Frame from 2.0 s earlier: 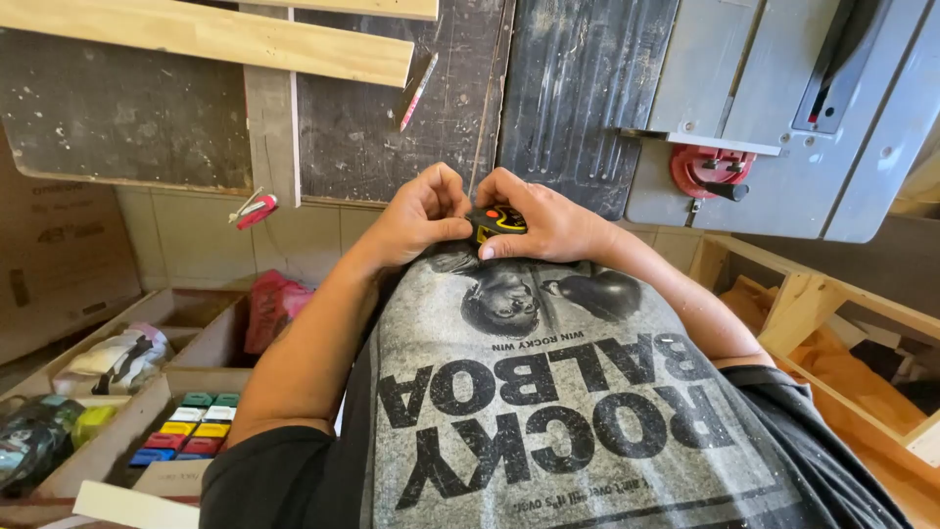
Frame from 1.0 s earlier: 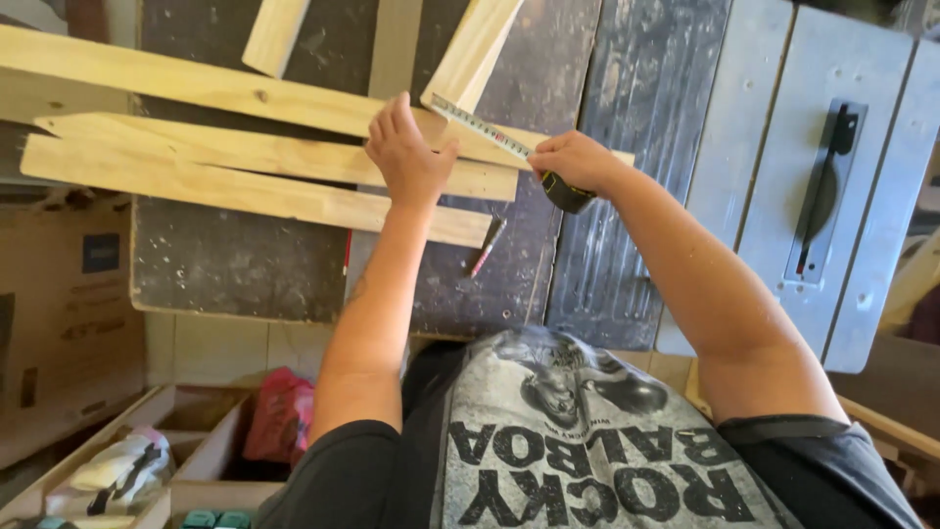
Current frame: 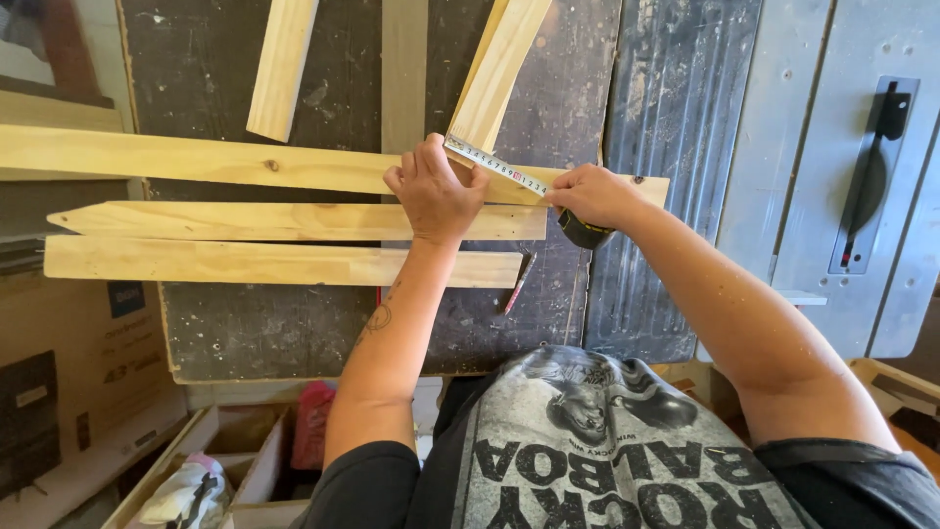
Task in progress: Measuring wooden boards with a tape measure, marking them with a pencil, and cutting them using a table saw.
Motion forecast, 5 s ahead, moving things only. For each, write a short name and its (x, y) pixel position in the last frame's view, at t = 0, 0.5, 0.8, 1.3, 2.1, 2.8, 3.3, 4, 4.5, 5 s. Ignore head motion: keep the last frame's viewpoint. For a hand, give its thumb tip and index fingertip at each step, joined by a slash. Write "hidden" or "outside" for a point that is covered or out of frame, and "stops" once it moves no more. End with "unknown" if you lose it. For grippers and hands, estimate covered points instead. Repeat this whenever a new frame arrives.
black and yellow tape measure: (585, 229) (625, 276) (659, 357) (698, 426) (720, 432) (708, 428) (698, 440) (693, 436) stops
left hand: (473, 172)/(439, 139) (464, 237)/(456, 194) (508, 321)/(521, 316) (569, 405)/(575, 390) (455, 420)/(455, 424) (624, 451)/(607, 444) (564, 389)/(579, 403) outside outside outside
right hand: (548, 203)/(555, 217) (578, 251)/(586, 266) (601, 334)/(613, 346) (642, 399)/(651, 411) (674, 405)/(677, 423) (667, 405)/(672, 425) (658, 417)/(660, 435) (653, 408)/(657, 431) stops

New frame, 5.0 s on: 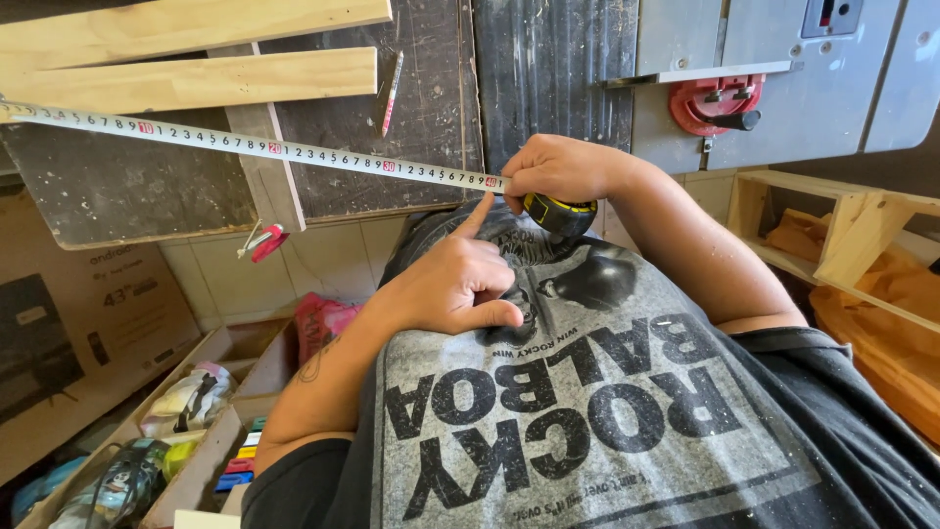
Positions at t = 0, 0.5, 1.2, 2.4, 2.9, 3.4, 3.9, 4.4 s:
left hand: (530, 329)/(476, 306) (527, 330)/(472, 305) (521, 328)/(465, 302) (509, 320)/(452, 297) stops

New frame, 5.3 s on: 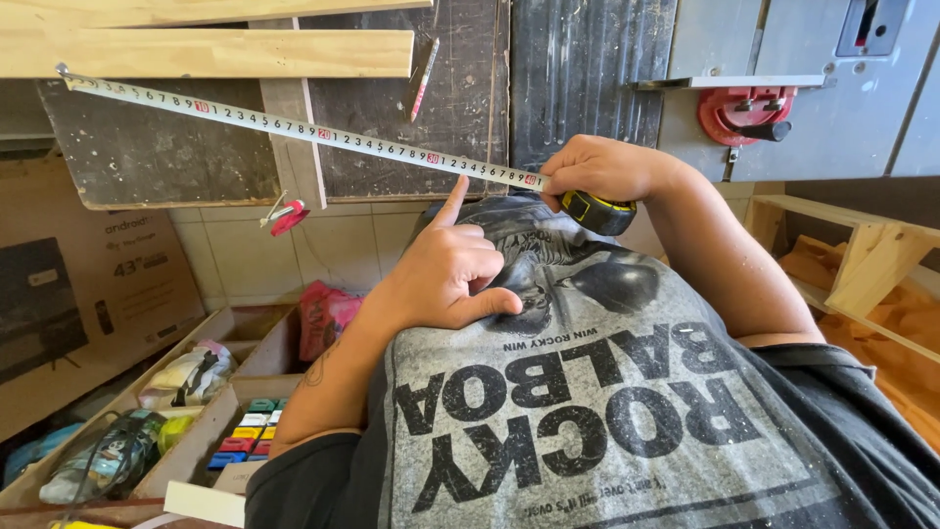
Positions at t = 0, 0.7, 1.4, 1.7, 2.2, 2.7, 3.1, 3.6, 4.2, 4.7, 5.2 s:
black and yellow tape measure: (598, 212) (596, 213) (597, 212) (588, 216) (579, 216) (579, 215) (581, 215) stops
left hand: (528, 316)/(469, 291) (528, 313)/(470, 290) (422, 167)/(447, 205) (450, 169)/(461, 214) (457, 174)/(486, 207) (541, 297)/(492, 290) (544, 303)/(495, 294) (547, 304)/(498, 294) (542, 305)/(490, 296) (537, 299)/(487, 292) (534, 296)/(485, 293)

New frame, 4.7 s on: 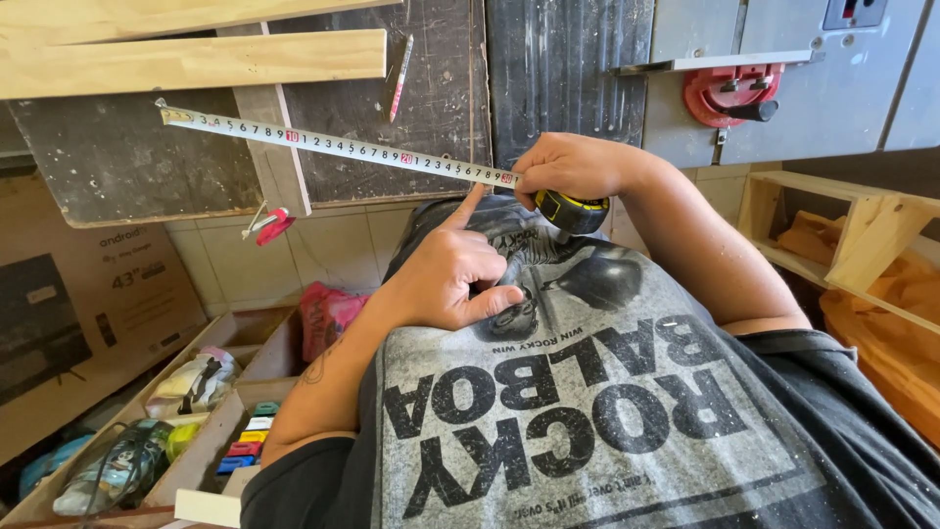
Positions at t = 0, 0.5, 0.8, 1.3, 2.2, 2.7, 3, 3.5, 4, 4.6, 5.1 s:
black and yellow tape measure: (573, 210) (573, 210) (575, 210) (575, 209) (579, 209) (578, 208) (568, 209) (534, 196) (552, 250) (529, 211) (546, 214)
short wooden board: hidden hidden hidden hidden hidden hidden hidden hidden outside outside (238, 195)
left hand: (523, 298)/(474, 293) (521, 296)/(472, 293) (516, 292)/(466, 289) (512, 289)/(462, 288) (507, 285)/(456, 286) (497, 262)/(448, 281) (486, 264)/(439, 281) outside outside (188, 17)/outside (360, 225)/(313, 167)
right hand: (518, 181)/(537, 211) (519, 180)/(534, 211) (520, 180)/(537, 211) (519, 181)/(538, 209) (520, 182)/(538, 209) (520, 180)/(536, 207) (513, 185)/(529, 212) (498, 152)/(505, 185) (536, 199)/(532, 228) (494, 155)/(493, 188) (486, 194)/(504, 219)

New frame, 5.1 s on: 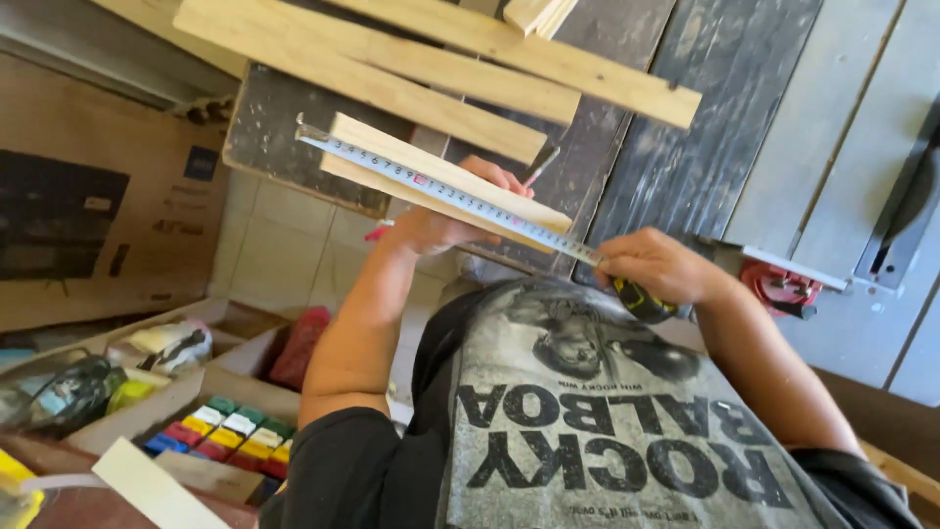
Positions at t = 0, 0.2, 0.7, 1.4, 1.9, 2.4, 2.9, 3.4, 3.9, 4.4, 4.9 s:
black and yellow tape measure: (642, 300) (655, 300) (661, 300) (660, 300) (661, 304) (661, 312) (664, 312) (667, 296) (640, 233) (627, 214) (638, 232)
short wooden board: (444, 184) (443, 196) (475, 187) (482, 191) (490, 192) (496, 196) (500, 200) (532, 243) (555, 225) stops
red and white pencil: (540, 168) (540, 168) (540, 168) (540, 168) (540, 168) (540, 168) (540, 168) (540, 168) (535, 172) (492, 170) (501, 189)
left hand: (510, 243)/(506, 189) (509, 244)/(497, 191) (513, 241)/(506, 189) (519, 243)/(511, 191) (522, 246)/(514, 198) (524, 248)/(516, 200) (529, 255)/(521, 205) (562, 276)/(552, 243) (529, 205)/(521, 212) (532, 181)/(527, 183) (510, 179)/(488, 153)
right hand: (601, 267)/(604, 291) (609, 264)/(620, 287) (619, 259)/(627, 286) (617, 263)/(626, 289) (622, 269)/(628, 293) (620, 276)/(628, 300) (626, 275)/(628, 297) (636, 259)/(637, 281) (618, 217)/(623, 225) (611, 212)/(622, 186) (622, 244)/(631, 215)

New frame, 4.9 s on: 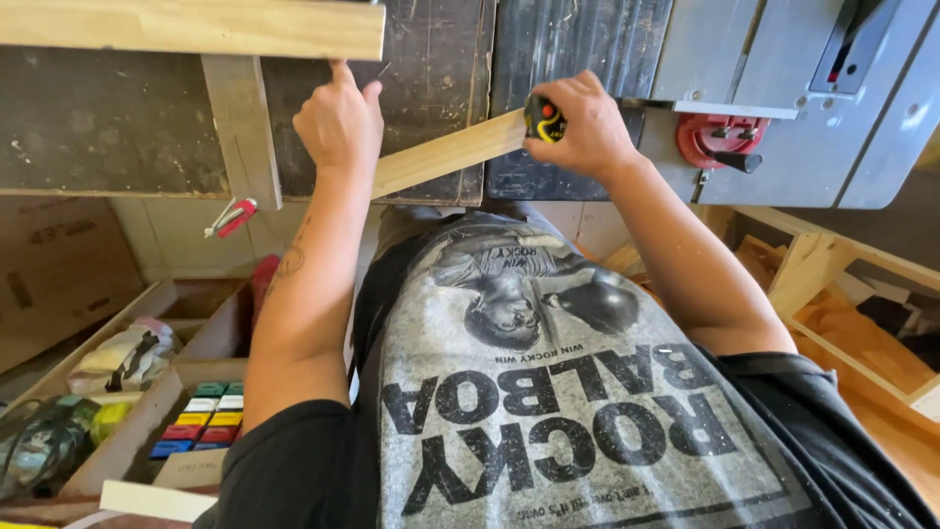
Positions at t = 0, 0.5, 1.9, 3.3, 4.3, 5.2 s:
black and yellow tape measure: (546, 119) (549, 176) (562, 162) (522, 145) (528, 77) (528, 77)
short wooden board: (438, 156) (438, 156) (438, 156) (438, 156) (537, 190) (812, 81)
red and white pencil: (367, 109) (385, 143) (318, 186) (331, 170) (371, 138) (371, 138)
left hand: (375, 85)/(333, 57) (385, 139)/(393, 143) (345, 170)/(331, 172) (317, 164)/(325, 150) (491, 238)/(478, 158) (751, 99)/(777, 58)
right hand: (531, 141)/(535, 97) (536, 198)/(547, 154) (534, 140)/(538, 154) (504, 94)/(519, 116) (529, 256)/(494, 161) (719, 178)/(781, 158)

